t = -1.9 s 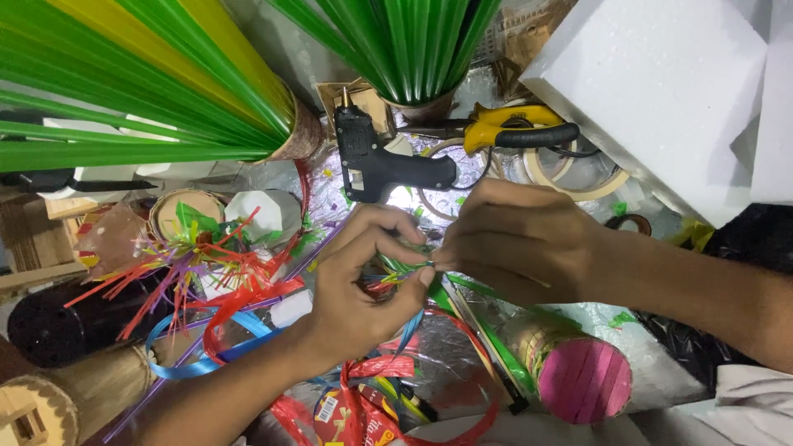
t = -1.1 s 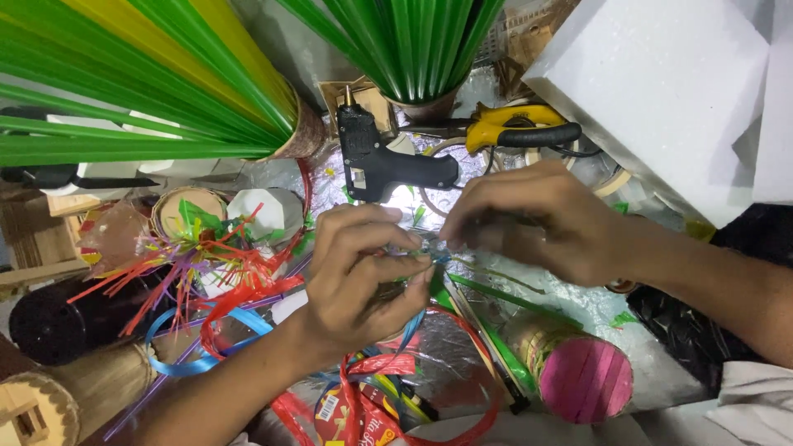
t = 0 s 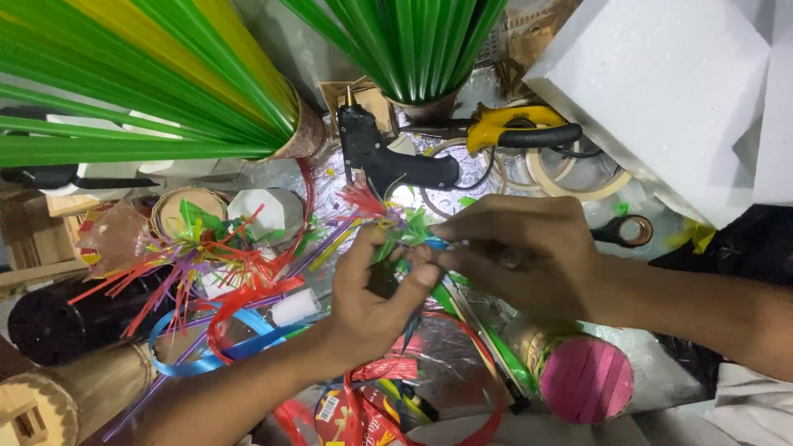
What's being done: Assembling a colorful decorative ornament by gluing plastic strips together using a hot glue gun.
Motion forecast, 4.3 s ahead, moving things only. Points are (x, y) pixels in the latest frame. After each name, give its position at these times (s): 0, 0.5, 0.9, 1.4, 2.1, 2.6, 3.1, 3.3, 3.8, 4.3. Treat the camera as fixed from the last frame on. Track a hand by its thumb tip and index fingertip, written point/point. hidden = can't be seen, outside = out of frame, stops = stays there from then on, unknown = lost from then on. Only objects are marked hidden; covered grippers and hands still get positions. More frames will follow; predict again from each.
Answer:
plastic flower sprig with red tuft: (396, 223) (394, 286) (430, 240) (403, 200) (413, 220) (382, 192) (380, 183) (387, 179) (468, 270) (291, 287)
left hand: (431, 268)/(424, 256) (415, 277)/(423, 243) (420, 258)/(419, 243) (402, 237)/(407, 232) (434, 254)/(434, 237) (421, 246)/(423, 235) (404, 241)/(426, 221) (397, 239)/(428, 219) (441, 307)/(436, 321) (302, 296)/(338, 290)
right hand: (445, 262)/(439, 234) (441, 275)/(447, 250) (438, 282)/(440, 262) (467, 218)/(450, 221) (439, 246)/(444, 239) (483, 186)/(484, 211) (485, 206)/(496, 258) (468, 211)/(476, 236) (388, 198)/(390, 146) (408, 181)/(388, 151)

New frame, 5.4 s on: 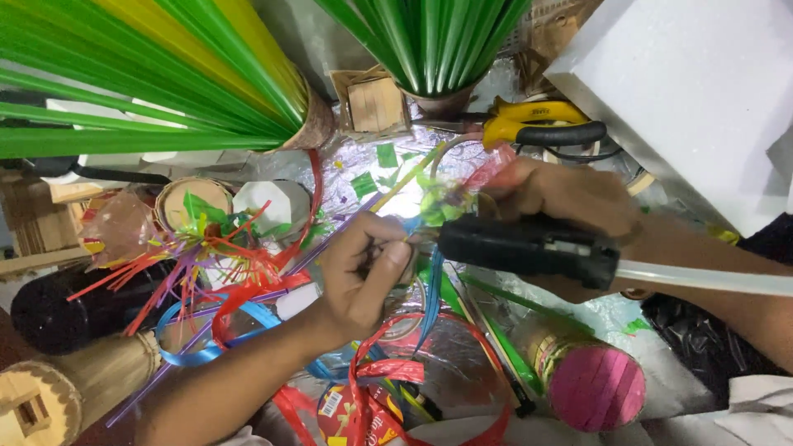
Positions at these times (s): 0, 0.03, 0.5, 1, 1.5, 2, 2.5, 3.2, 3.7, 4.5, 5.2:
plastic flower sprig with red tuft: (449, 198) (446, 199) (431, 175) stops
left hand: (398, 246)/(402, 252) (397, 245)/(402, 247) (405, 242)/(407, 237) (416, 241)/(416, 233) (418, 238)/(417, 234) (420, 238)/(418, 234) (420, 239)/(418, 235) (420, 238)/(419, 234) (421, 235)/(425, 226) stops
right hand: (505, 247)/(506, 227) (506, 242)/(507, 226) (499, 230)/(496, 230) (498, 236)/(506, 239) (496, 229)/(508, 236) (513, 222)/(516, 232) (497, 235)/(508, 228) (504, 223)/(505, 227) (494, 235)/(496, 217) (497, 244)/(497, 221) (493, 241)/(487, 217)

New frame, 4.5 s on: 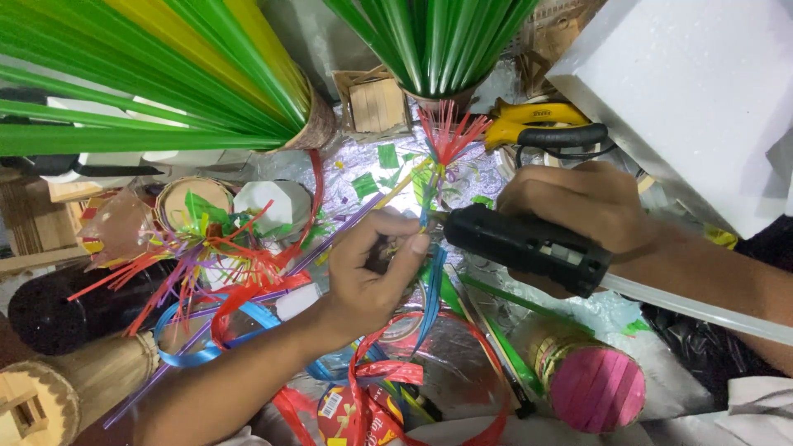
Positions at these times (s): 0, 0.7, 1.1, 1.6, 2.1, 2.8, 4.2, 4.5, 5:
black hot glue gun: (523, 245) (520, 249) (501, 240) (393, 179) (385, 153) (391, 168) stops
plastic flower sprig with red tuft: (436, 171) (430, 170) (333, 213) (317, 235) (372, 211) (431, 206) (470, 198) (458, 223) (430, 205)
left hand: (418, 233)/(423, 226) (414, 234)/(420, 227) (359, 272)/(362, 266) (352, 306)/(338, 308) (377, 284)/(376, 277) (404, 267)/(404, 265) (414, 254)/(420, 231) (406, 248)/(412, 224) (396, 234)/(403, 216)
right hand: (496, 243)/(497, 221) (492, 241)/(486, 216) (483, 259)/(485, 208) (417, 210)/(416, 168) (437, 185)/(411, 180) (454, 260)/(438, 223) (451, 238)/(467, 241) (449, 251)/(466, 250) (455, 231)/(438, 220)

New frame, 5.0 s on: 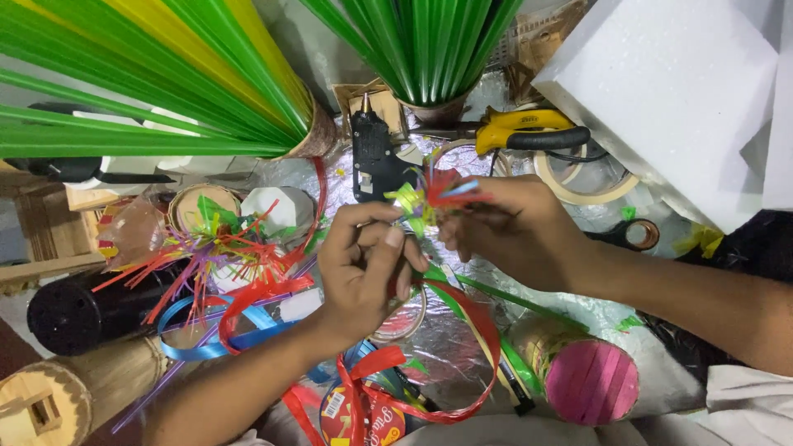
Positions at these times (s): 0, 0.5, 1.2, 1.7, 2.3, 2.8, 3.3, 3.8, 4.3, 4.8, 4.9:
plastic flower sprig with red tuft: (424, 204) (390, 165) (409, 162) (429, 167) (457, 205) (431, 215) (422, 210) (410, 229) (416, 236) (395, 196) (401, 194)
left hand: (392, 232)/(399, 216) (393, 225)/(400, 216) (401, 229)/(414, 227) (394, 223)/(405, 229) (413, 247)/(424, 254) (427, 246)/(439, 237) (422, 241)/(418, 227) (421, 244)/(417, 233) (419, 253)/(415, 237) (401, 228)/(399, 223) (403, 228)/(390, 223)
right hand: (448, 228)/(432, 219) (449, 222)/(446, 216) (441, 212)/(442, 209) (445, 228)/(455, 230) (441, 244)/(431, 242) (443, 243)/(443, 234) (439, 239)/(449, 235) (435, 245)/(439, 244) (439, 248)/(436, 238) (477, 194)/(465, 187) (472, 195)/(465, 186)

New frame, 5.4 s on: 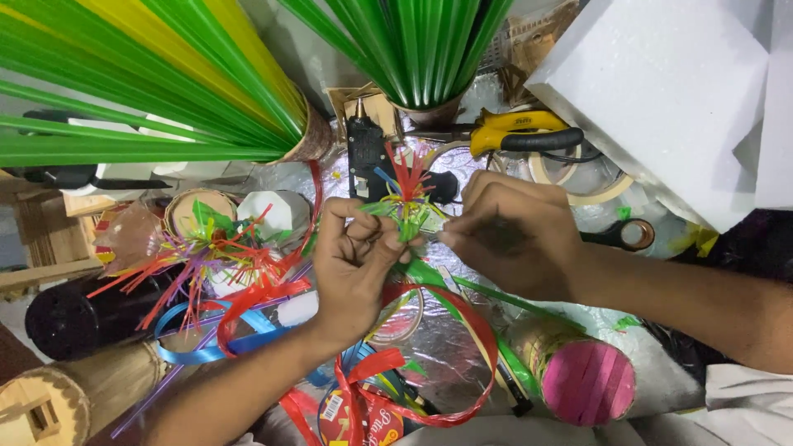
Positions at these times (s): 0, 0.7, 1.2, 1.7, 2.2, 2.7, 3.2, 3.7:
plastic flower sprig with red tuft: (404, 207) (398, 210) (409, 204) (385, 212) (394, 216) (387, 236) (443, 225) (503, 224)
left hand: (396, 235)/(368, 227) (399, 236)/(375, 235) (402, 233)/(384, 228) (385, 235)/(372, 220) (402, 240)/(372, 242) (415, 241)/(398, 236) (419, 241)/(415, 230) (317, 308)/(305, 288)
right hand: (444, 237)/(457, 232) (428, 251)/(447, 242) (460, 208)/(457, 216) (419, 257)/(415, 236) (430, 250)/(429, 265) (432, 247)/(430, 262) (441, 235)/(447, 247) (454, 244)/(442, 237)

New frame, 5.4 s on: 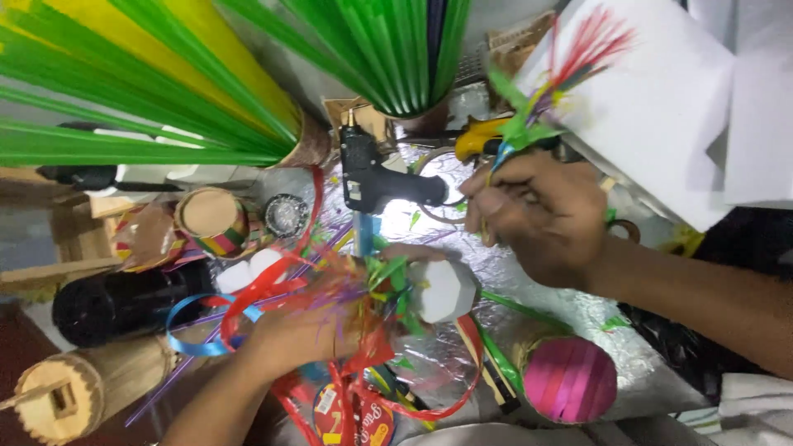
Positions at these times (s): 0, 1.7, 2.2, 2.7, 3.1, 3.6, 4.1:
plastic flower sprig with red tuft: (539, 105) (543, 240) (493, 276) (523, 259) (443, 184) (410, 165) (414, 176)
bunch of red and purple plastic flowers: (369, 294) (416, 239) (416, 261) (331, 211) (350, 194) (338, 202) (338, 213)
white octagonal foam block: (442, 290) (448, 240) (445, 234) (437, 237) hidden hidden hidden
left hand: (361, 316)/(352, 284) (431, 255)/(438, 249) (437, 275)/(438, 242) (415, 247)/(401, 234) (411, 237)/(421, 235) (410, 237)/(418, 235) (416, 242)/(423, 238)
right hand: (488, 192)/(478, 196) (487, 233)/(479, 238) (478, 277)/(480, 267) (499, 240)/(484, 244) (430, 258)/(450, 243) (414, 253)/(414, 231) (425, 258)/(421, 239)

